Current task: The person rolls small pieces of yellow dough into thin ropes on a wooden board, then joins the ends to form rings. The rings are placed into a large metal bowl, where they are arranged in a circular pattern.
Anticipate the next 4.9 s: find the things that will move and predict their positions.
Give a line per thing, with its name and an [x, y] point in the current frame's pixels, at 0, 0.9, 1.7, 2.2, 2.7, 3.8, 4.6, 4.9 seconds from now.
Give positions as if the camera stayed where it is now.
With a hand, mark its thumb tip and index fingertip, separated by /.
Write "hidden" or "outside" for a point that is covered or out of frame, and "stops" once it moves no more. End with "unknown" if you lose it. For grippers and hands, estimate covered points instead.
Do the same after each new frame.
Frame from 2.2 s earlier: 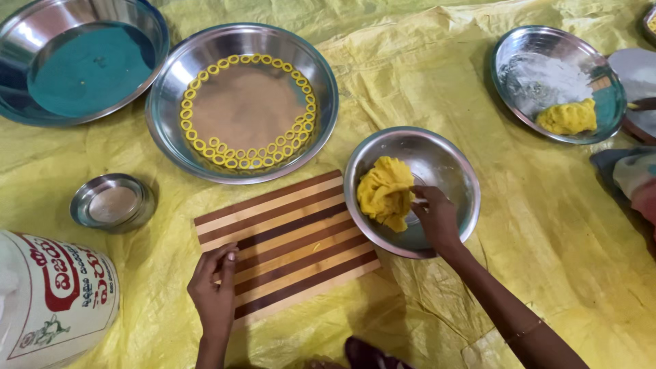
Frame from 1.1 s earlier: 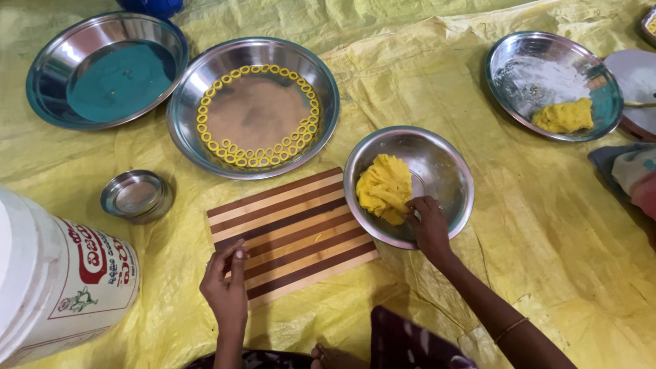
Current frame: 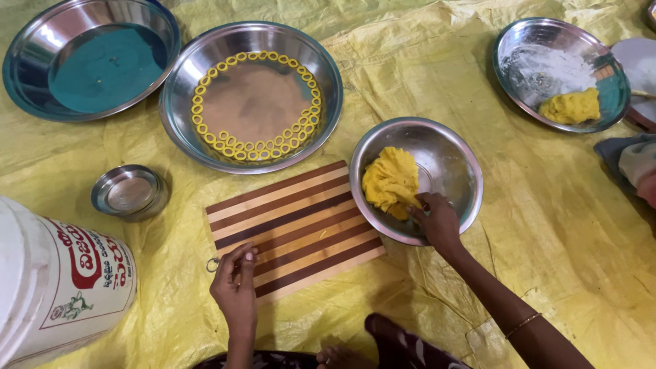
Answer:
small piece of yellow dough: hidden hidden hidden hidden hidden [421, 224] [430, 243] [416, 225]
left hand: [249, 253]/[250, 245] [254, 254]/[254, 242] [254, 255]/[255, 243] [252, 256]/[253, 243] [254, 253]/[253, 242] [268, 254]/[268, 242] [336, 271]/[338, 258] [335, 267]/[336, 258]
right hand: [409, 209]/[419, 197] [413, 211]/[423, 203] [407, 189]/[404, 175] [403, 176]/[405, 170] [410, 215]/[397, 202] [430, 233]/[428, 221] [437, 236]/[423, 240] [436, 222]/[420, 211]

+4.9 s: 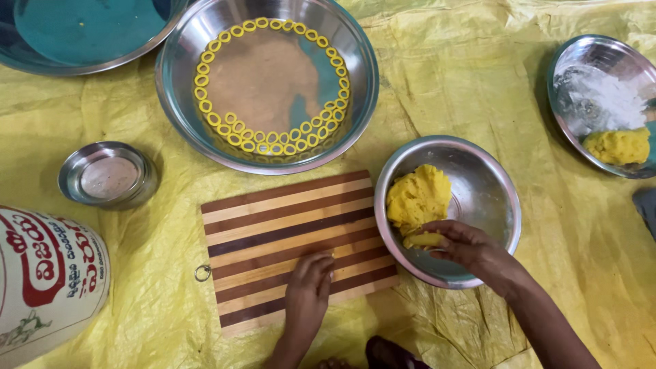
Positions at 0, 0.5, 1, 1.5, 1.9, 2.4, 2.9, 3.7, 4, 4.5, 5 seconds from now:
small piece of yellow dough: [423, 241] [347, 265] [348, 261] [330, 261] [326, 295] [327, 296] [342, 287] [343, 259] [341, 253] [335, 236] [337, 256]
left hand: [328, 269]/[331, 260] [345, 275]/[336, 251] [343, 275]/[335, 247] [268, 243]/[261, 227] [267, 252]/[259, 235] [269, 254]/[264, 238] [269, 256]/[263, 240] [268, 253]/[264, 239] [264, 253]/[261, 240] [264, 251]/[259, 236] [267, 252]/[265, 238]
right hand: [445, 242]/[429, 226] [359, 274]/[353, 258] [358, 269]/[353, 254] [346, 259]/[333, 248] [342, 272]/[330, 259] [342, 302]/[326, 282] [328, 329]/[334, 275] [321, 283]/[331, 240] [312, 269]/[321, 227] [299, 245]/[297, 207] [308, 286]/[312, 240]

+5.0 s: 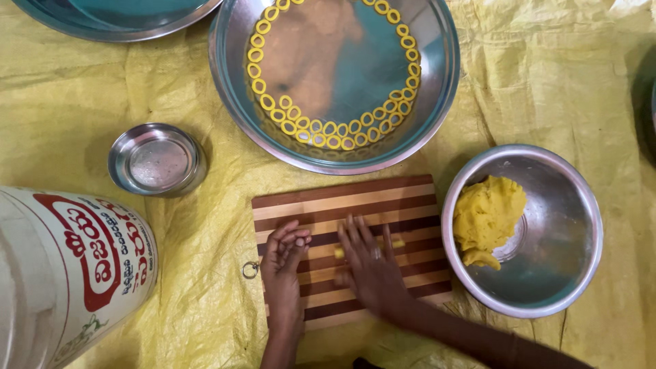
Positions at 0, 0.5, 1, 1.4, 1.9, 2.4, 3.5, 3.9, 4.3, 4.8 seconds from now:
small piece of yellow dough: [369, 248] [376, 268] [373, 272] [363, 228] [364, 247] [361, 254] [346, 224] [364, 273] [355, 238] [369, 289]
right hand: [336, 275]/[345, 229] [336, 315]/[339, 268] [336, 321]/[330, 278] [325, 240]/[328, 197] [324, 277]/[325, 231] [323, 288]/[319, 247] [322, 214]/[335, 171] [353, 306]/[357, 262] [340, 199]/[345, 164] [369, 307]/[375, 264]

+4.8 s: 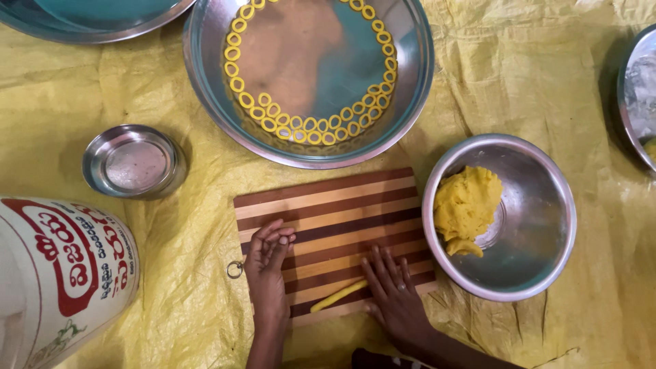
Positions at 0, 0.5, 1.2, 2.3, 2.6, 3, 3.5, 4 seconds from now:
small piece of yellow dough: [359, 286] [343, 233] [341, 259] [362, 264] [349, 246] [289, 226] [297, 226] [320, 230]
left hand: [284, 237]/[281, 222] [284, 237]/[281, 224] [283, 237]/[281, 223] [348, 275]/[347, 259] [335, 251]/[338, 241] [277, 233]/[275, 223] [281, 233]/[280, 226] [313, 234]/[316, 223]
right hand: [360, 304]/[364, 260] [327, 201]/[338, 163] [335, 250]/[345, 208] [389, 268]/[382, 254] [377, 255]/[376, 241] [320, 223]/[320, 216] [334, 225]/[334, 218] [330, 234]/[329, 228]

